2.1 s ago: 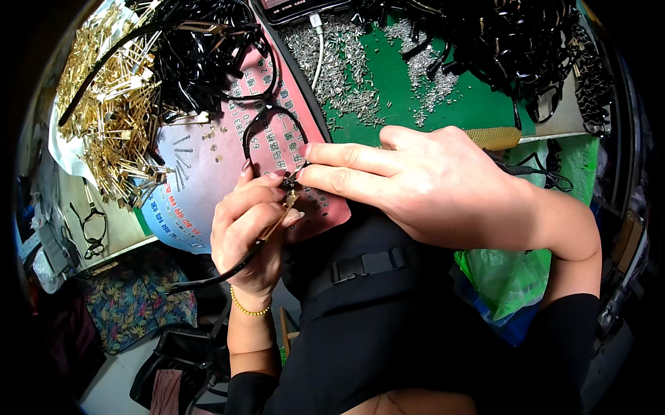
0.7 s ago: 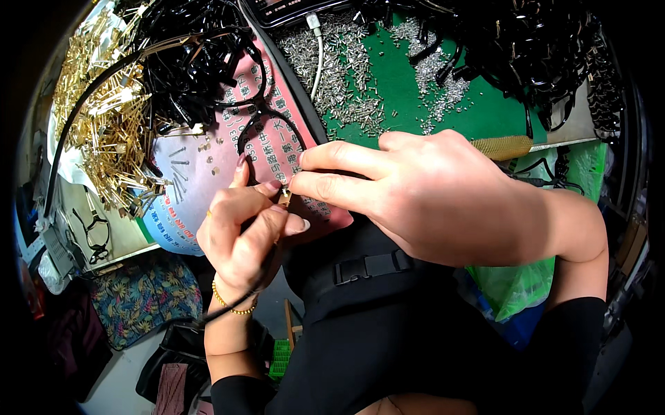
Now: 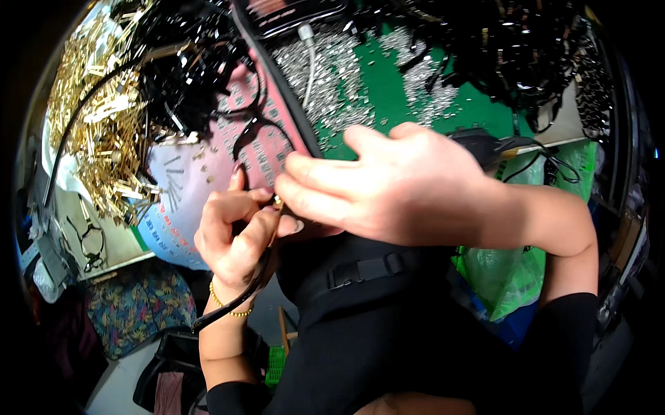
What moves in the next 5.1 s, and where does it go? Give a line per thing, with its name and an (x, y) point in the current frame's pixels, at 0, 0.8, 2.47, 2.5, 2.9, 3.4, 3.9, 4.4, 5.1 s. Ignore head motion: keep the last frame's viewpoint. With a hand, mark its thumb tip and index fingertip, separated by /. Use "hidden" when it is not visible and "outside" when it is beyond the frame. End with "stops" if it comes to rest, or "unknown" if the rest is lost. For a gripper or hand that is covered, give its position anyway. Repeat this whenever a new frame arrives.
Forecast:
black eyeglass frame: (256, 117) (80, 280) (83, 242) stops
gold and black temple arm: (255, 278) (65, 230) hidden hidden hidden hidden hidden hidden hidden
corded electric screwdriver: (470, 147) (433, 71) (516, 126) (514, 126) (485, 184) (463, 198) (454, 227) (485, 146) (439, 147)
gold and black temple arm: hidden hidden (77, 194) (74, 197) (356, 194) (385, 211) (393, 237) (328, 159) (316, 130)
left hand: (292, 208)/(271, 212) (106, 222)/(106, 223) (80, 193)/(80, 181) (76, 198)/(75, 184) (333, 218)/(346, 188) (366, 223)/(372, 208) (363, 248)/(371, 233) (328, 192)/(338, 177) (324, 174)/(334, 153)
right hand: (340, 199)/(303, 178) (444, 71)/(434, 59) (475, 118)/(481, 111) (474, 118)/(479, 111) (439, 200)/(438, 177) (418, 213)/(406, 192) (421, 245)/(421, 230) (467, 163)/(448, 132) (447, 167)/(411, 128)

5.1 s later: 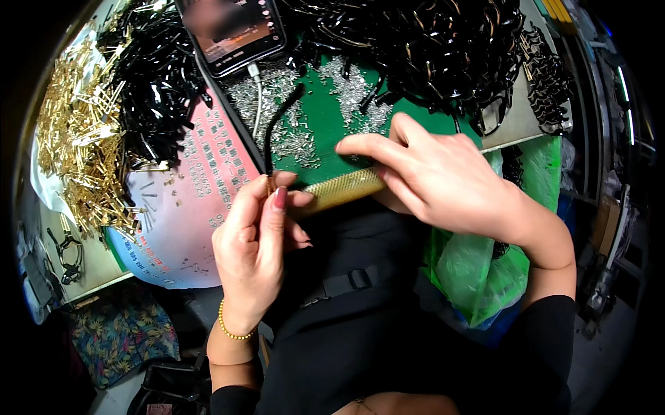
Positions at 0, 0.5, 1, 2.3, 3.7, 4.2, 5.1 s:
corded electric screwdriver: (379, 162) (388, 237) (245, 150) (446, 175) (417, 139) (381, 161) (510, 125)
gold and black temple arm: (268, 156) (280, 156) (133, 221) (111, 261) (227, 227) (219, 217) (207, 254)
gold and black temple arm: hidden hidden hidden hidden (266, 123) (267, 143) (197, 158)
left hand: (275, 194)/(285, 176) (287, 196)/(286, 171) (168, 225)/(156, 204) (106, 230)/(99, 206) (290, 167)/(303, 165) (281, 189)/(292, 183) (251, 193)/(253, 170)
right hand: (389, 179)/(351, 147) (335, 205)/(308, 174) (253, 166)/(239, 136) (403, 185)/(416, 175) (396, 163)/(366, 135) (381, 176)/(345, 147) (398, 189)/(406, 137)

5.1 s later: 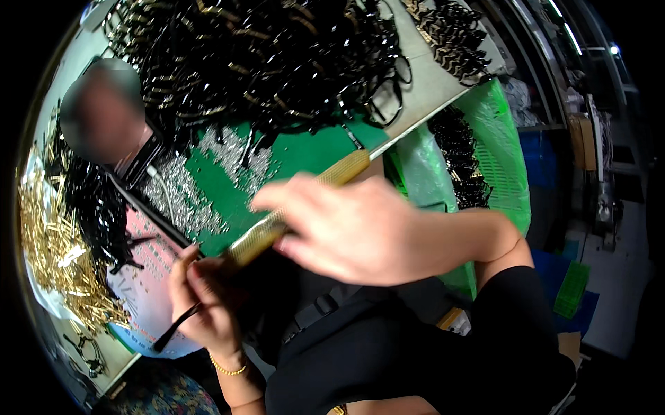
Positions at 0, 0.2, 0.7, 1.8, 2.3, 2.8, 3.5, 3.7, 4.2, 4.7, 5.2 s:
corded electric screwdriver: (413, 104) (433, 91) (333, 234) (295, 202) (277, 217) (244, 238) (226, 235) (224, 237) (269, 199) (295, 201) (281, 210)
gold and black temple arm: (179, 323) (151, 326) hidden (135, 350) (135, 275) (141, 268) (138, 259) (138, 259) (144, 248) (87, 314) (139, 331)
gold and black temple arm: (143, 253) (135, 259) (121, 337) (104, 296) (126, 263) (143, 257) (133, 246) (134, 246) (140, 234) (78, 222) (78, 222)
black eyeglass frame: (393, 88) (393, 88) (308, 208) (182, 268) (222, 298) (224, 302) (220, 304) (218, 306) (216, 311) (171, 261) (171, 261)
left hand: (195, 266)/(191, 245) (172, 273)/(172, 252) (155, 316)/(143, 284) (147, 282)/(149, 260) (158, 263)/(157, 251) (168, 262)/(166, 256) (165, 259)/(164, 249) (165, 259)/(164, 249) (171, 258)/(166, 242) (97, 301)/(85, 273) (161, 308)/(155, 303)
right hand: (294, 229)/(286, 177) (405, 89)/(422, 71) (293, 218)/(285, 183) (288, 224)/(247, 219) (288, 242)/(223, 240) (264, 248)/(207, 258) (240, 246)/(186, 253) (238, 247)/(185, 254) (222, 243)/(186, 236) (292, 223)/(247, 216) (291, 219)/(235, 220)

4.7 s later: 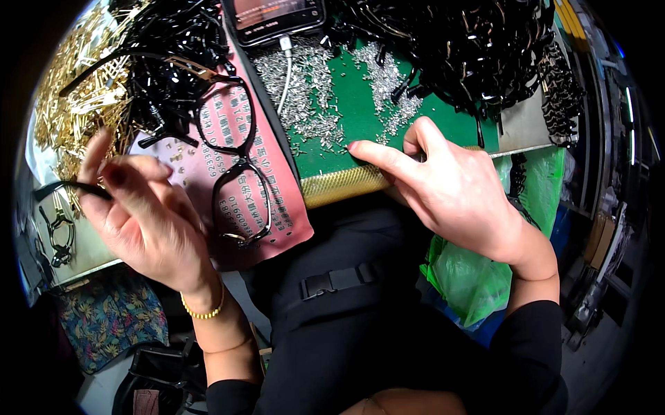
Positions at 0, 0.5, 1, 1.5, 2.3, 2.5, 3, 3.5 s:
corded electric screwdriver: (421, 158) (398, 160) (461, 186) (452, 175) (440, 164) (437, 171) (399, 55) (427, 56)
gold and black temple arm: (83, 188) (143, 233) (243, 286) (226, 289) (229, 295) (223, 275) (96, 297) hidden
gold and black temple arm: (140, 54) (140, 54) (115, 62) (123, 56) (123, 64) (138, 59) (79, 205) (46, 200)
black eyeglass frame: (238, 158) (238, 158) (232, 128) (232, 132) (233, 133) (237, 133) (139, 243) hidden
left hand: (109, 172)/(108, 129) (186, 214)/(181, 204) (267, 226)/(252, 229) (255, 222)/(247, 223) (251, 223)/(244, 226) (256, 216)/(245, 213) (132, 226)/(126, 234) (65, 206)/(57, 206)
right hand: (401, 177)/(365, 148) (397, 174)/(346, 146) (349, 212)/(284, 195) (348, 211)/(286, 198) (311, 212)/(288, 192) (323, 209)/(312, 182) (421, 55)/(414, 53) (425, 56)/(422, 39)

